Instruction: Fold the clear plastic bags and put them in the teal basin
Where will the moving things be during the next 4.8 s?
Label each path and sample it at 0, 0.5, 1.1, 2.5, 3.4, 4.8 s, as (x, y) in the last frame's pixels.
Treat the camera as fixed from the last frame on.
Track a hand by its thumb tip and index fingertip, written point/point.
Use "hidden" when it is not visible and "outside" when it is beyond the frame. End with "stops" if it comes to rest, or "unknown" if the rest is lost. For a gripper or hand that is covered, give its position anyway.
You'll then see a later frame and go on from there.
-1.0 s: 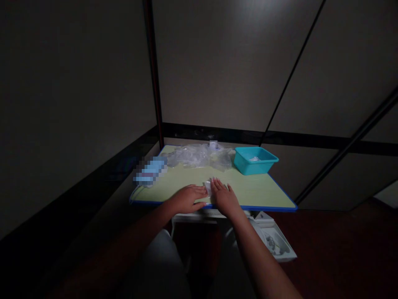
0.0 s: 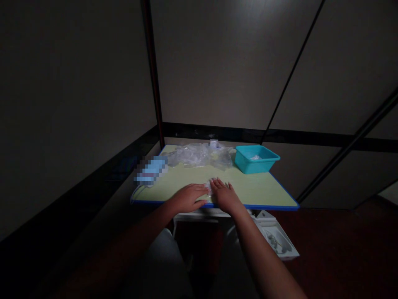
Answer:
small clear plastic bag: (208, 192) (211, 189) (213, 190) stops
left hand: (207, 203)/(211, 193) (207, 203)/(212, 194) (207, 203)/(212, 195) (216, 192)/(222, 186) (220, 189)/(224, 182) (210, 198)/(215, 191)
right hand: (218, 193)/(211, 181) (212, 201)/(210, 187) (217, 203)/(216, 189) (210, 208)/(211, 193) (207, 209)/(211, 194) (219, 184)/(218, 172)

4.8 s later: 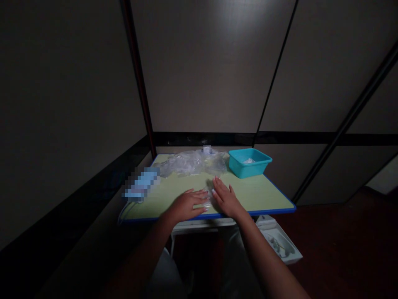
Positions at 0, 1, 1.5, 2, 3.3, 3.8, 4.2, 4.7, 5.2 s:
small clear plastic bag: (210, 198) (209, 196) (208, 195) (208, 191) (244, 158) hidden hidden hidden hidden
right hand: (214, 193)/(212, 180) (224, 177)/(220, 177) (216, 186)/(219, 185) (213, 194)/(210, 185) (239, 156)/(240, 156) unknown

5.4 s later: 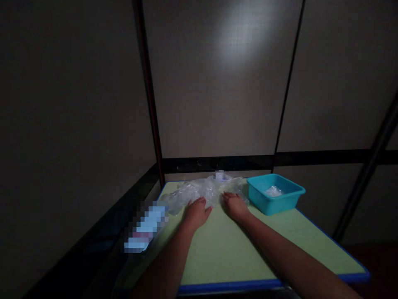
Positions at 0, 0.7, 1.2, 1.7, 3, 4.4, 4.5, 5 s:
small clear plastic bag: hidden (219, 204) (227, 228) (239, 248) (220, 256) (216, 248) (218, 252) (217, 251)
left hand: (211, 206)/(209, 200) (217, 203)/(215, 205) (220, 207)/(217, 212) (227, 221)/(225, 229) (215, 275)/(219, 250) (210, 244)/(211, 229) (211, 244)/(214, 235) (211, 243)/(212, 238)
right hand: (224, 202)/(221, 194) (220, 199)/(223, 202) (226, 221)/(228, 219) (229, 234)/(228, 229) (227, 258)/(222, 234) (219, 262)/(220, 234) (219, 264)/(219, 234) (217, 267)/(219, 233)

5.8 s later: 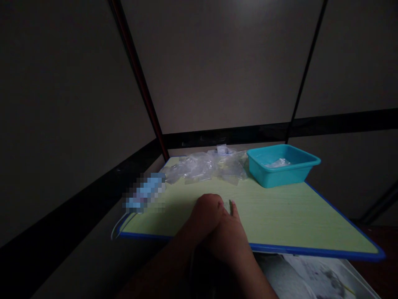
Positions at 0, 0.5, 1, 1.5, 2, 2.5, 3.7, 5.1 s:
small clear plastic bag: (226, 207) (215, 202) (226, 214) (220, 202) (218, 214) (216, 220) (212, 215) (219, 218)
left hand: (220, 204)/(224, 210) (214, 201)/(217, 202) (223, 209)/(226, 205) (220, 200)/(224, 200) (214, 208)/(221, 201) (211, 239)/(220, 223) (208, 248)/(214, 214) (199, 199)/(203, 196)
right hand: (201, 228)/(200, 207) (200, 234)/(209, 199) (222, 237)/(228, 197) (216, 237)/(218, 202) (217, 239)/(216, 212) (219, 240)/(218, 211) (218, 233)/(209, 205) (217, 221)/(218, 209)

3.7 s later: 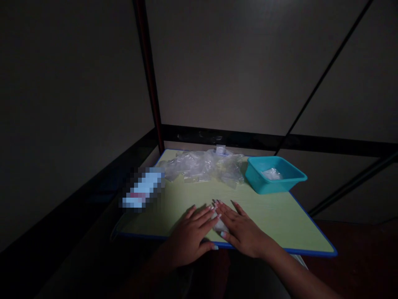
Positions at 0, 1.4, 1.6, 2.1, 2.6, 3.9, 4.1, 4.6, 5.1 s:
small clear plastic bag: (218, 219) (220, 219) (223, 213) (234, 190) (274, 157) hidden hidden hidden hidden
left hand: (215, 249)/(221, 219) (208, 204)/(208, 199) (227, 209)/(226, 209) (233, 184)/(231, 191) (226, 182)/(227, 187) (225, 187)/(224, 186) (210, 179)/(207, 168) (199, 171)/(194, 162) (202, 183)/(200, 173)
right hand: (222, 235)/(215, 209) (218, 222)/(218, 210) (220, 212)/(222, 205) (239, 190)/(235, 190) (274, 158)/(282, 162) (254, 162)/(259, 162) (255, 151)/(259, 147) (208, 164)/(212, 154) (207, 176)/(208, 169)

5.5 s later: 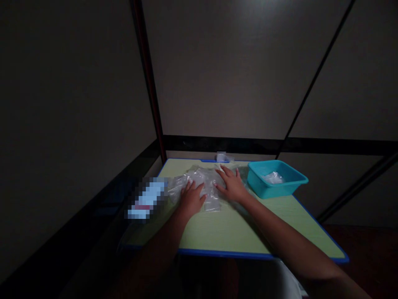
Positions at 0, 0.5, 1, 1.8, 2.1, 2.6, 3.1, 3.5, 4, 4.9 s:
small clear plastic bag: (212, 203) (212, 203) (212, 203) (225, 230) (222, 226) (221, 227) (215, 231) (219, 232) (222, 218) (214, 235)
left hand: (206, 196)/(204, 184) (208, 194)/(206, 181) (206, 190)/(204, 178) (215, 259)/(216, 230) (219, 259)/(216, 225) (219, 263)/(220, 232) (229, 282)/(229, 244) (232, 285)/(233, 246) (230, 267)/(233, 241) (214, 255)/(215, 236)
right hand: (217, 186)/(217, 172) (221, 237)/(213, 214) (232, 258)/(221, 229) (236, 262)/(227, 233) (227, 267)/(218, 239) (235, 249)/(232, 226) (231, 225)/(241, 226) (235, 225)/(239, 229) (230, 214)/(234, 213) (223, 259)/(216, 229)

